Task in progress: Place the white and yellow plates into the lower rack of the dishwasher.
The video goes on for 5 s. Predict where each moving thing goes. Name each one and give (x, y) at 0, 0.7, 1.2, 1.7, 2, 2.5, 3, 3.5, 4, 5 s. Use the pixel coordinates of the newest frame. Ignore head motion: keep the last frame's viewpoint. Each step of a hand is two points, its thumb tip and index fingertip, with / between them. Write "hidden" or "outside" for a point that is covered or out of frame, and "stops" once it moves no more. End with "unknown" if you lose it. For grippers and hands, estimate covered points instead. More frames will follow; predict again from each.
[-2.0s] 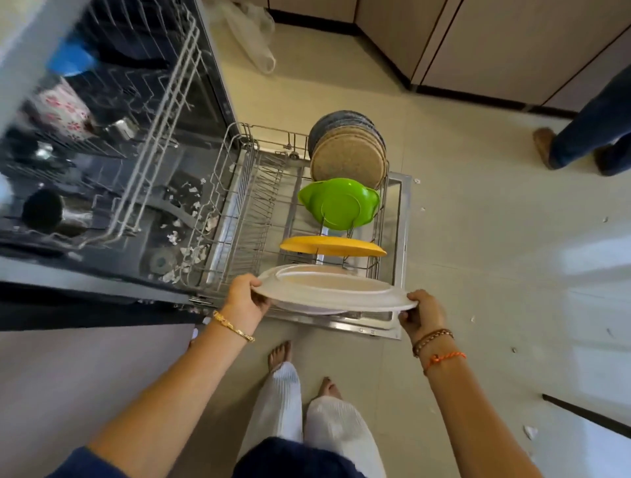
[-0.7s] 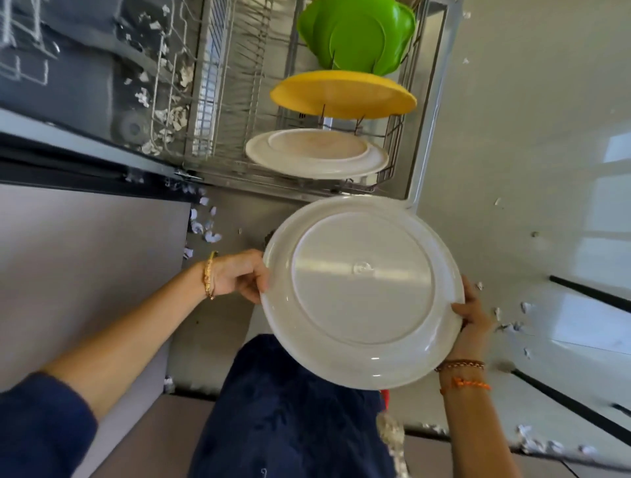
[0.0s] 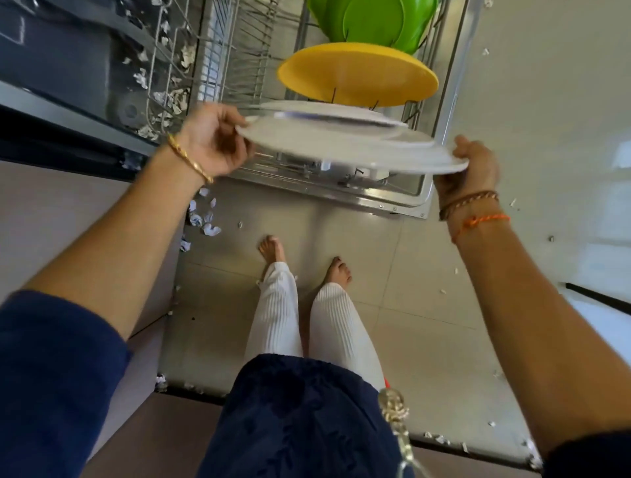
large white plate: (350, 144) (342, 134) (337, 147) (331, 170) (327, 170) (308, 171) (316, 174) (216, 241) stops
left hand: (250, 128)/(261, 129) (262, 120)/(274, 118) (269, 96)/(260, 126) (242, 148)/(258, 158) (249, 149)/(259, 156) (263, 145)/(251, 143) (286, 160)/(276, 136) (159, 109)/(160, 87) unknown
right hand: (452, 154)/(452, 142) (417, 124)/(412, 128) (386, 147)/(388, 142) (386, 162)/(378, 181) (393, 160)/(394, 174) (330, 155)/(340, 142) (356, 157)/(370, 140) (256, 103)/(280, 93) unknown

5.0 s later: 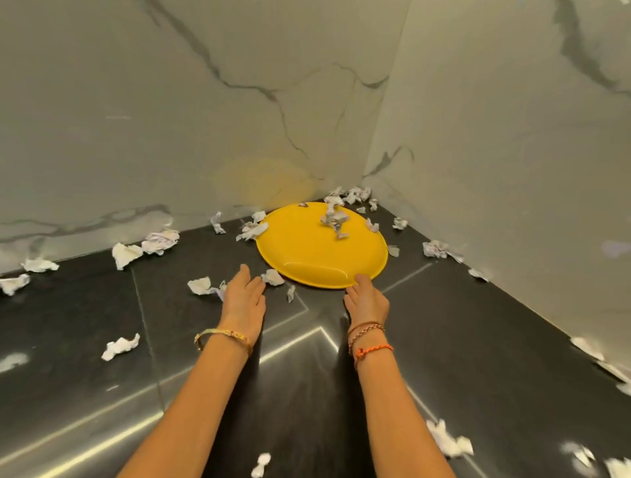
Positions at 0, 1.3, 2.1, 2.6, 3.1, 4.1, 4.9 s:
yellow plate: (321, 244) (354, 207) (527, 324) hidden hidden hidden hidden
left hand: (247, 275)/(257, 274) (320, 235)/(313, 230) (381, 260)/(400, 249) unknown
right hand: (352, 275)/(344, 281) (385, 266)/(402, 245) outside unknown

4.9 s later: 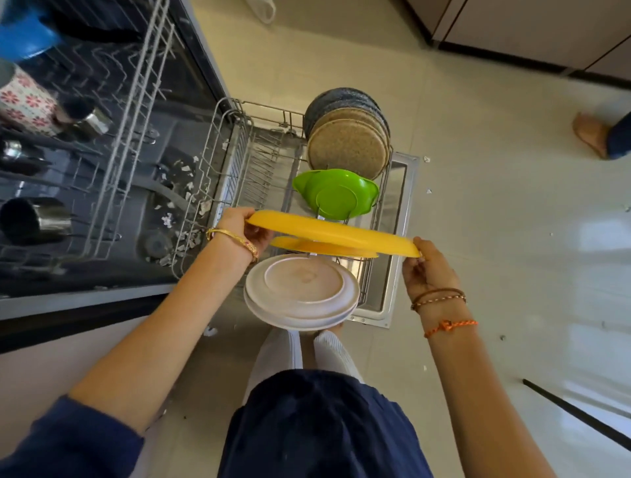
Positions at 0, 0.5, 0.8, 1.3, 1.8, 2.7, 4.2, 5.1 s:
yellow plate: (333, 235) (330, 215) (331, 217) (335, 218) (327, 227) (330, 236) (322, 235) (322, 235)
wire dishwasher rack: (281, 202) (281, 202) (281, 202) (281, 202) (281, 202) (281, 202) (271, 209) (272, 224)
left hand: (256, 212)/(256, 214) (274, 197)/(273, 202) (278, 197)/(277, 203) (277, 207)/(278, 214) (281, 212)/(278, 225) (308, 227)/(308, 224) (378, 238)/(386, 242) (370, 216)/(375, 215)
right hand: (413, 239)/(418, 248) (385, 219)/(386, 222) (386, 218)/(387, 222) (390, 217)/(391, 221) (370, 225)/(369, 228) (356, 240)/(346, 232) (471, 192)/(463, 187) (381, 207)/(376, 198)

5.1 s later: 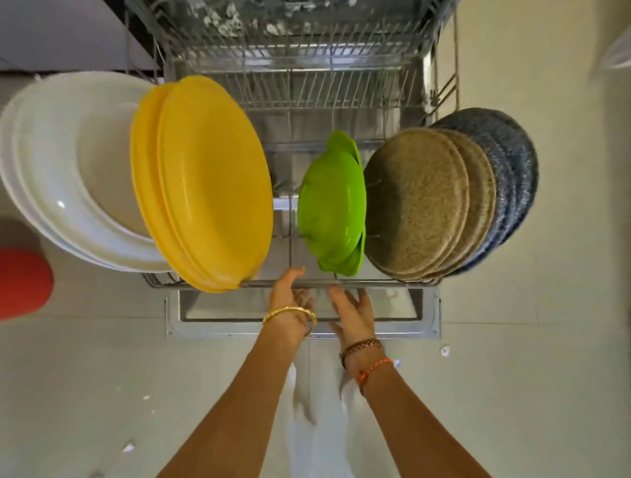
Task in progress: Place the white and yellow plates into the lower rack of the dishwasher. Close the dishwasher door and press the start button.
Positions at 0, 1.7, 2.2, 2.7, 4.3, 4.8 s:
wire dishwasher rack: (294, 148) outside outside outside stops
left hand: (304, 272)/(304, 279) outside/(283, 7) unknown
right hand: (324, 287)/(345, 277) (326, 29)/(321, 40) unknown

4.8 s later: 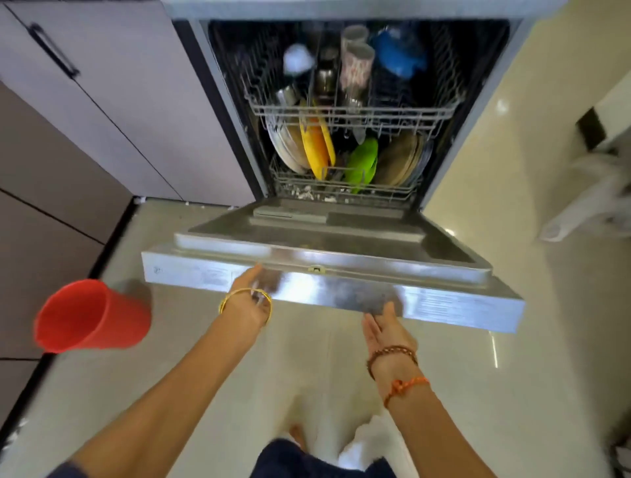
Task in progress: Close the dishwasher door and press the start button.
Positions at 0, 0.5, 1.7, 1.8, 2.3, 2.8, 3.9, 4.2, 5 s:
steel dishwasher door: hidden (341, 175) (336, 123) (335, 124) (333, 117) (334, 106) stops

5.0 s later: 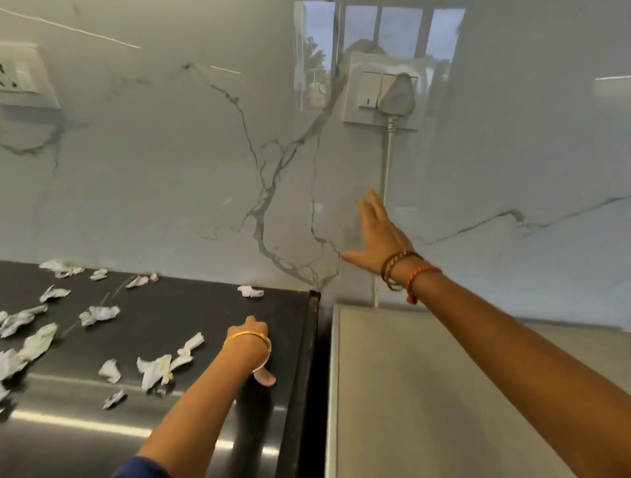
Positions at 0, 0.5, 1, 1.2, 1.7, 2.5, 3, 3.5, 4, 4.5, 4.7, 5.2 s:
left hand: (269, 382)/(261, 330) (261, 364)/(273, 315) (265, 377)/(263, 337) (262, 381)/(246, 364) outside outside outside outside unknown
right hand: (340, 253)/(357, 195) (344, 163)/(349, 154) (334, 228)/(351, 215) (338, 387)/(349, 379) outside unknown

